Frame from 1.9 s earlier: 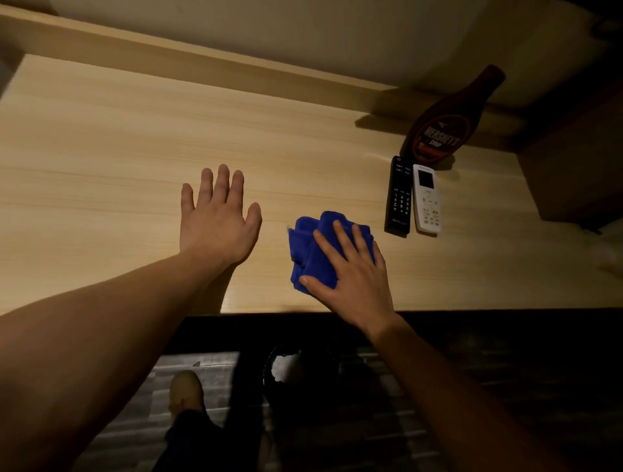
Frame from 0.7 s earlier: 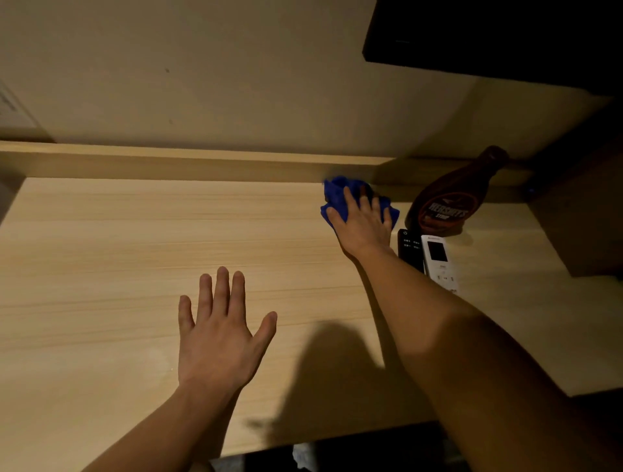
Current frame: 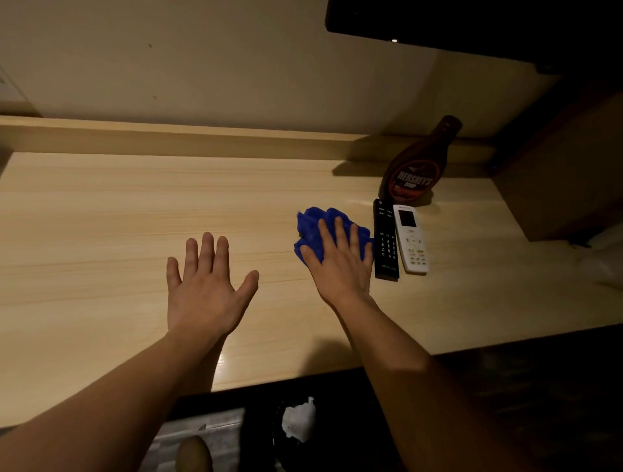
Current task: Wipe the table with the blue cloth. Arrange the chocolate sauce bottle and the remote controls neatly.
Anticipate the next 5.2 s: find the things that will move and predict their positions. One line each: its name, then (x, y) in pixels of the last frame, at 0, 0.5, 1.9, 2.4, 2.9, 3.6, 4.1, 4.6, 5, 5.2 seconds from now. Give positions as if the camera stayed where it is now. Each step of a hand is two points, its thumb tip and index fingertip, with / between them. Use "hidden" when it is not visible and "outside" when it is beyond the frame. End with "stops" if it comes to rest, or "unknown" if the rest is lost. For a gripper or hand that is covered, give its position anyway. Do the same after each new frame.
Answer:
blue cloth: (329, 235) (339, 302) (50, 219) (64, 175) (77, 184) (66, 183) stops
left hand: (252, 268)/(218, 236) (253, 270)/(219, 237) outside/(16, 187) outside/(1, 151) (43, 180)/(47, 166) (31, 193)/(9, 153) (108, 293)/(78, 230) (370, 251)/(337, 195) (402, 185)/(385, 157) (406, 179)/(387, 154)
right hand: (307, 245)/(325, 220) (315, 321)/(330, 285) (39, 188)/(41, 207) (58, 153)/(80, 147) (70, 186)/(85, 152) (59, 200)/(100, 155) (149, 291)/(199, 219) (437, 241)/(466, 201) (449, 173)/(475, 145) (439, 171)/(449, 139)

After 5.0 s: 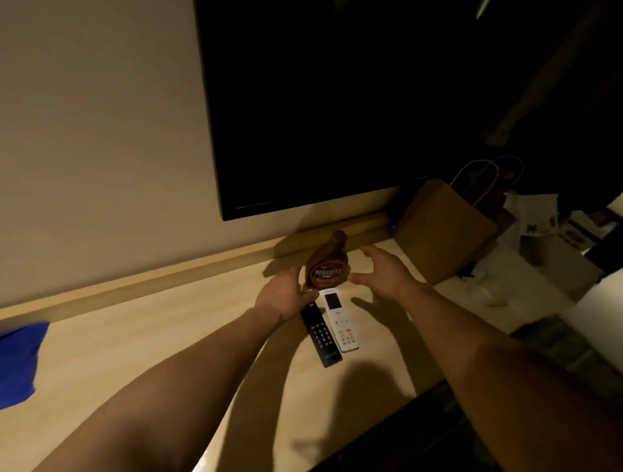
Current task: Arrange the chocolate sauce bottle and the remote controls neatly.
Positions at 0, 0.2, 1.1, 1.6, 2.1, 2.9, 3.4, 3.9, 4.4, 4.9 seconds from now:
brown chocolate syrup bottle: (328, 265) (327, 265) (274, 283) (98, 348) (46, 319) (33, 312) (29, 315) stops
black remote control: (319, 333) (319, 333) (319, 333) (319, 333) (319, 333) (319, 333) (319, 333) (319, 333) (312, 328) (286, 350)
left hand: (317, 293)/(299, 266) (321, 280)/(302, 257) (259, 296)/(258, 275) (67, 375)/(68, 344) (18, 337)/(24, 318) (5, 330)/(14, 308) (6, 341)/outside (176, 454)/(131, 431) stops
right hand: (347, 279)/(361, 246) (341, 273)/(344, 241) (279, 293)/(278, 263) (84, 371)/(74, 326) (26, 325)/(28, 291) (21, 317)/(29, 285) (93, 327)/(109, 286) (283, 350)/(301, 330) (315, 342)/(329, 331) (287, 356)/(297, 355)

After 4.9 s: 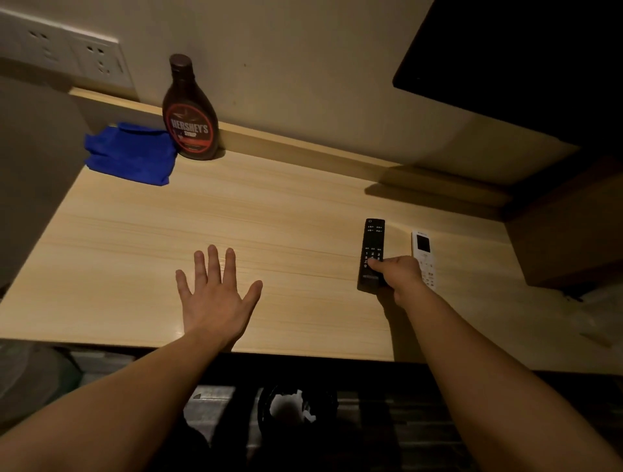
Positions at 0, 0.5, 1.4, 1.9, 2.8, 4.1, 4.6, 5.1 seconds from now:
black remote control: (372, 254) (247, 218) (176, 188) stops
white remote control: (424, 259) (424, 259) (424, 259) (424, 259) (423, 257) (381, 250) (265, 217) (214, 198)
left hand: (257, 277)/(226, 247) (157, 250)/(121, 224) (140, 252)/(99, 227) (138, 252)/(96, 227) (311, 283)/(284, 248) (320, 293)/(291, 255) (190, 252)/(152, 222) (154, 254)/(114, 228)
right hand: (368, 262)/(377, 266) (237, 231)/(249, 234) (172, 195)/(181, 200) (168, 192)/(185, 209) (403, 262)/(421, 266) (372, 256)/(377, 263) (252, 224)/(262, 235) (198, 200)/(206, 209)

